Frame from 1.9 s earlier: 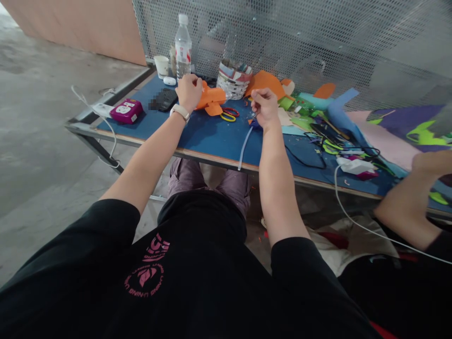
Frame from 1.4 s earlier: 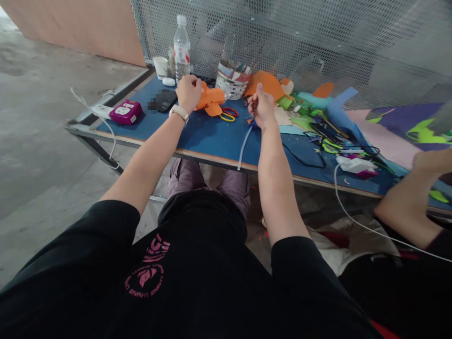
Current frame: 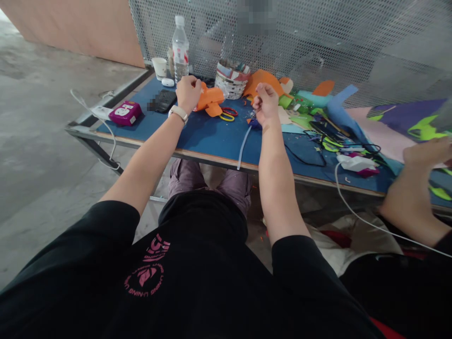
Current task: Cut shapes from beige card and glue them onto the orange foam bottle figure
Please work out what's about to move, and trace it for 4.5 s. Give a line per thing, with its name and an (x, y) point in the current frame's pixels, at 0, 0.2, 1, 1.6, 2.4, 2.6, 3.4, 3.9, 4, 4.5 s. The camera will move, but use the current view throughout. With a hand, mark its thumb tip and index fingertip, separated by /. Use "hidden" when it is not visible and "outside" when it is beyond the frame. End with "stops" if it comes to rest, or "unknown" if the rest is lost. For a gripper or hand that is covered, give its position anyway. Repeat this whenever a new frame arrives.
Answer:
left hand: (216, 77)/(199, 89) (218, 79)/(203, 89) (194, 84)/(195, 90) (194, 82)/(195, 88) unknown
right hand: (249, 70)/(258, 93) (243, 76)/(252, 92) (302, 179)/(299, 173) (258, 207)/(257, 208) unknown

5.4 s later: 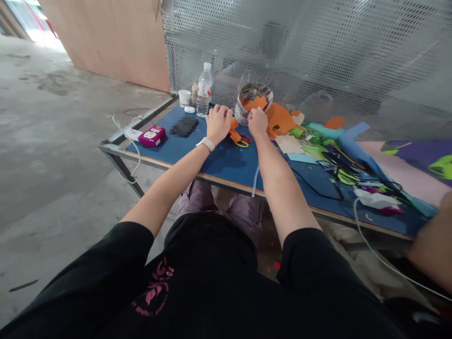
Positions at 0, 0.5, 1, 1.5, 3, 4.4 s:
woven newspaper basket: (254, 103) (252, 93) (250, 98) (245, 98) (256, 103) (257, 102)
long orange foam cutout: (257, 104) (238, 93) (237, 102) (237, 105) (236, 86) (240, 91)
left hand: (248, 108)/(238, 115) (240, 109)/(234, 103) (241, 108)/(236, 111) (241, 122)/(244, 119) (240, 98)/(232, 109) (255, 109)/(238, 118)
right hand: (252, 118)/(251, 116) (249, 126)/(244, 127) (249, 129)/(243, 127) (247, 127)/(243, 128) (247, 125)/(243, 125) (247, 125)/(244, 122)

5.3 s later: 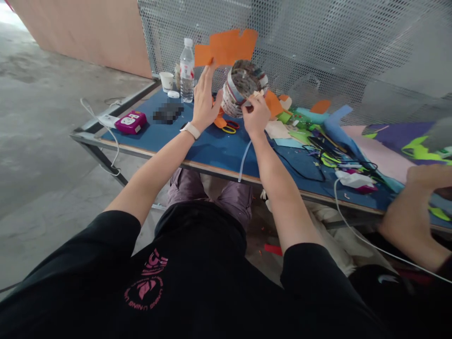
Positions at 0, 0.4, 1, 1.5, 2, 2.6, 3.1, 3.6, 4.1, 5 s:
woven newspaper basket: (244, 88) (232, 90) (228, 91) (237, 98) (241, 96) stops
long orange foam cutout: (225, 49) (228, 74) (222, 71) (234, 80) (263, 109) (248, 115) (251, 128) (253, 120) (243, 119) (256, 127)
blue hot glue gun: (265, 141) (265, 141) (265, 141) (265, 141) (258, 138) (277, 114) (275, 123) (277, 117) (276, 117) (268, 117)
left hand: (232, 90)/(230, 74) (233, 100)/(230, 81) (231, 98)/(225, 76) (233, 101)/(232, 84) (248, 128)/(254, 112) (249, 121)/(251, 111) (258, 116)/(251, 113) (245, 120)/(252, 110) (263, 119)/(256, 122) (249, 134)/(255, 133)
right hand: (245, 106)/(243, 102) (227, 109)/(238, 88) (223, 106)/(228, 104) (246, 109)/(245, 102) (258, 143)/(260, 140) (271, 125)/(275, 124) (257, 118)/(263, 128) (257, 121)/(271, 127) (269, 128)/(275, 127) (262, 132)/(268, 128)

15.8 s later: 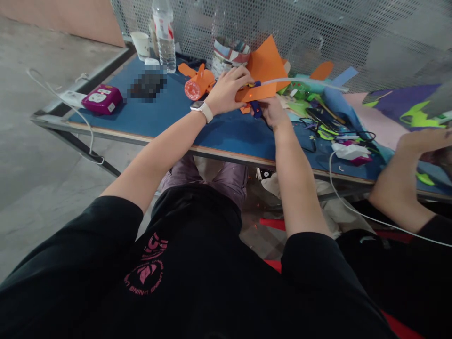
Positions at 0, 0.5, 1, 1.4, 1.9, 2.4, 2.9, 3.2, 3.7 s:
long orange foam cutout: (256, 91) (250, 79) (249, 63) (256, 76) (260, 77) (262, 84) (256, 88) (255, 90) (258, 87)
left hand: (245, 104)/(256, 94) (240, 86)/(245, 90) (244, 71)/(244, 81) (245, 83)/(250, 91) (244, 88)/(246, 96) (246, 90)/(245, 99) (250, 97)/(238, 97) (271, 121)/(257, 113) (250, 82)/(244, 79)
right hand: (249, 93)/(255, 100) (250, 89)/(257, 97) (251, 88)/(258, 96) (249, 87)/(256, 95) (248, 85)/(256, 94) (249, 86)/(254, 94) (245, 86)/(256, 96) (257, 82)/(259, 96) (259, 84)/(260, 97)

